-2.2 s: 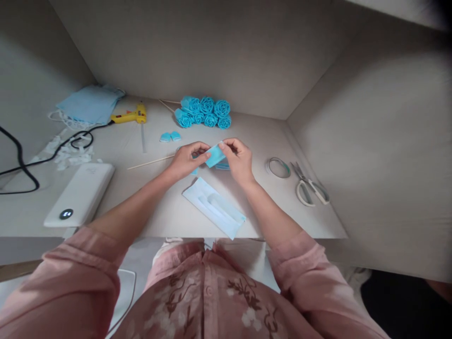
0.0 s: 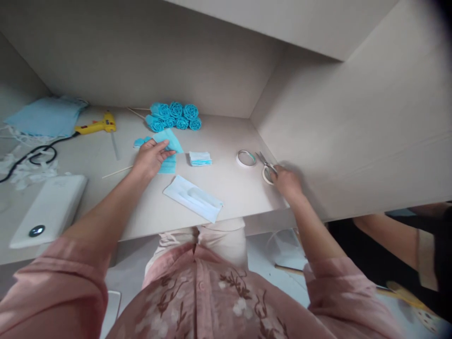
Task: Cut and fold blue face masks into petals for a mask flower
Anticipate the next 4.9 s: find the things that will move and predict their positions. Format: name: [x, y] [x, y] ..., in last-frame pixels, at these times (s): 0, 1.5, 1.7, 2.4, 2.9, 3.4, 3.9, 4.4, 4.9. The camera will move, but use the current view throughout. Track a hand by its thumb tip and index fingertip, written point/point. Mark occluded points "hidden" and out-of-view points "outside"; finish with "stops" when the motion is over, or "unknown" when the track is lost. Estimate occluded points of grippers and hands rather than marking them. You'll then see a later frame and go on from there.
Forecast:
white-handled scissors: [268, 169] [196, 153] [196, 153] [190, 149] [191, 153] stops
left hand: [170, 141]/[164, 142] [161, 138]/[160, 137] [162, 138]/[161, 137] [171, 139]/[170, 139] [172, 139]/[171, 140] [171, 138]/[171, 140] [170, 136]/[168, 141] [166, 133]/[165, 138] [175, 139]/[174, 144]
right hand: [272, 172]/[275, 167] [206, 147]/[188, 165] [205, 147]/[187, 165] [202, 145]/[182, 158] [201, 147]/[184, 162] [197, 148]/[183, 163] stops

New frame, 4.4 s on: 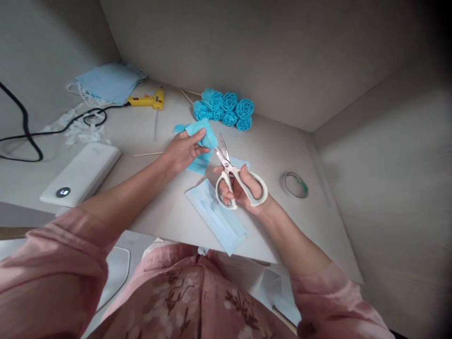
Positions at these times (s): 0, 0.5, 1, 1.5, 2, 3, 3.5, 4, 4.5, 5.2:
small blue mask piece: [204, 134] [210, 140] [215, 146] [213, 143] [212, 141] [209, 142] [209, 142] [213, 149] stops
left hand: [210, 128]/[207, 133] [217, 138]/[214, 142] [224, 147]/[217, 150] [222, 144]/[217, 148] [221, 140]/[217, 144] [216, 132]/[213, 142] [216, 132]/[213, 142] [224, 146]/[219, 152] [224, 143]/[217, 150] [220, 139]/[212, 148]
right hand: [242, 163]/[213, 172] [242, 163]/[215, 171] [245, 163]/[217, 169] [244, 162]/[219, 168] [241, 164]/[219, 168] [241, 164]/[216, 168] [241, 165]/[216, 168] [240, 166]/[216, 170] [239, 165]/[220, 169] [239, 166]/[220, 165]

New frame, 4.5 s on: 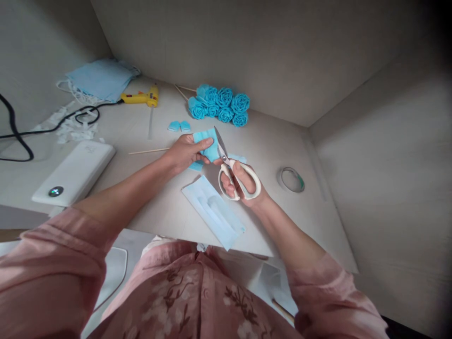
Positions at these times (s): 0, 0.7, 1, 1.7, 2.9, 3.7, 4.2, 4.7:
white-handled scissors: [232, 169] [230, 168] [229, 169] [230, 168] [232, 168] [288, 144] [318, 197] [322, 200]
small blue mask piece: [208, 143] [207, 144] [204, 140] [210, 151] [215, 160] [210, 139] [211, 142] [213, 137]
roll of tape: [290, 180] [290, 180] [290, 180] [290, 180] [290, 180] [290, 180] [290, 180] [269, 166]
left hand: [220, 139]/[213, 146] [215, 134]/[208, 144] [213, 130]/[204, 140] [222, 143]/[215, 148] [226, 154]/[219, 157] [209, 128]/[205, 134] [210, 136]/[207, 136] [212, 146]/[211, 132]
right hand: [234, 160]/[216, 165] [234, 161]/[216, 161] [232, 162]/[215, 150] [234, 160]/[217, 148] [235, 160]/[218, 147] [278, 148]/[301, 128] [315, 195]/[325, 187] [265, 173]/[266, 175]

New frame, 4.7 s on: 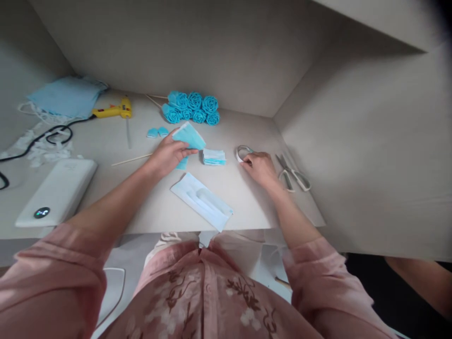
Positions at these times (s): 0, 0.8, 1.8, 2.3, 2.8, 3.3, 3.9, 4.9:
small blue mask piece: [189, 136] [203, 151] [222, 140] [213, 146] [215, 159] stops
small white mask layer: hidden [204, 139] [198, 152] [201, 156] [203, 148] [203, 152] [206, 150] [202, 161]
left hand: [192, 144]/[188, 133] [205, 150]/[197, 155] [200, 143]/[194, 157] [202, 146]/[198, 158] [202, 147]/[200, 151] [203, 148]/[197, 153] [203, 147]/[195, 153] [206, 149]/[201, 149]
right hand: [243, 163]/[244, 164] [210, 144]/[216, 155] [235, 134]/[229, 130] [221, 145]/[213, 141] [224, 142]/[219, 127] [207, 149]/[210, 146] [220, 139]/[218, 141] [207, 150]/[205, 150]

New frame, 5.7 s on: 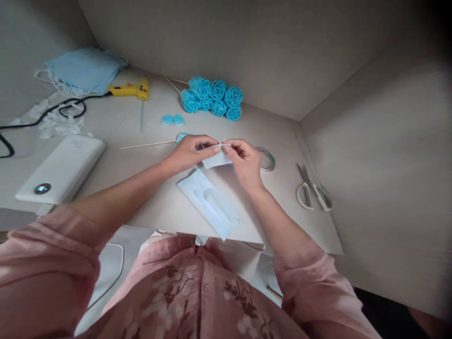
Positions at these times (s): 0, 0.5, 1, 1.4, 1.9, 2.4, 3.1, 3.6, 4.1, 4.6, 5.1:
small white mask layer: [217, 157] [219, 152] [214, 139] [216, 150] [217, 155] [214, 142] [213, 152] [215, 150] [213, 148] [213, 153] [219, 151]
small white mask layer: hidden hidden hidden hidden [222, 154] [258, 131] [215, 152] [216, 150] [215, 149] [215, 154] [223, 152]
left hand: [222, 148]/[218, 152] [223, 149]/[215, 151] [210, 135]/[205, 138] [219, 147]/[210, 147] [221, 143]/[213, 152] [214, 136]/[208, 144] [216, 140]/[212, 148] [220, 145]/[213, 146] [215, 142]/[209, 144] [219, 148]/[211, 151] [223, 143]/[214, 151]
right hand: [223, 146]/[222, 144] [215, 152]/[221, 130] [225, 144]/[230, 125] [226, 146]/[228, 135] [227, 144]/[229, 146] [272, 122]/[273, 127] [221, 142]/[221, 143] [220, 139]/[221, 139] [220, 144]/[215, 133] [218, 148]/[217, 143] [228, 143]/[227, 151]

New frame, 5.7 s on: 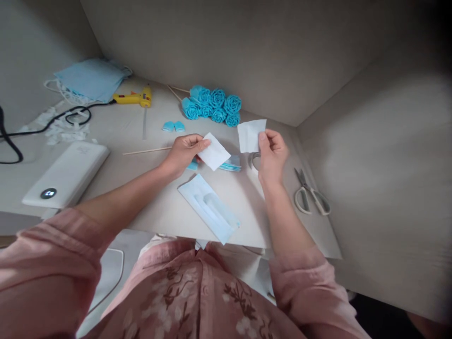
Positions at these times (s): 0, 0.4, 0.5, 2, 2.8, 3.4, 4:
small white mask layer: [251, 136] [215, 156] [215, 158] [220, 157] stops
left hand: [214, 141]/[206, 148] [218, 146]/[210, 148] [220, 147]/[212, 149] [221, 149]/[218, 150] [215, 143]/[210, 144] [215, 147]/[214, 142] [216, 143]/[214, 149]
right hand: [261, 133]/[258, 134] [221, 154]/[221, 157] [222, 153]/[220, 156] [224, 152]/[227, 141] [228, 148]/[227, 146] [232, 145]/[231, 151] [229, 148]/[231, 151]

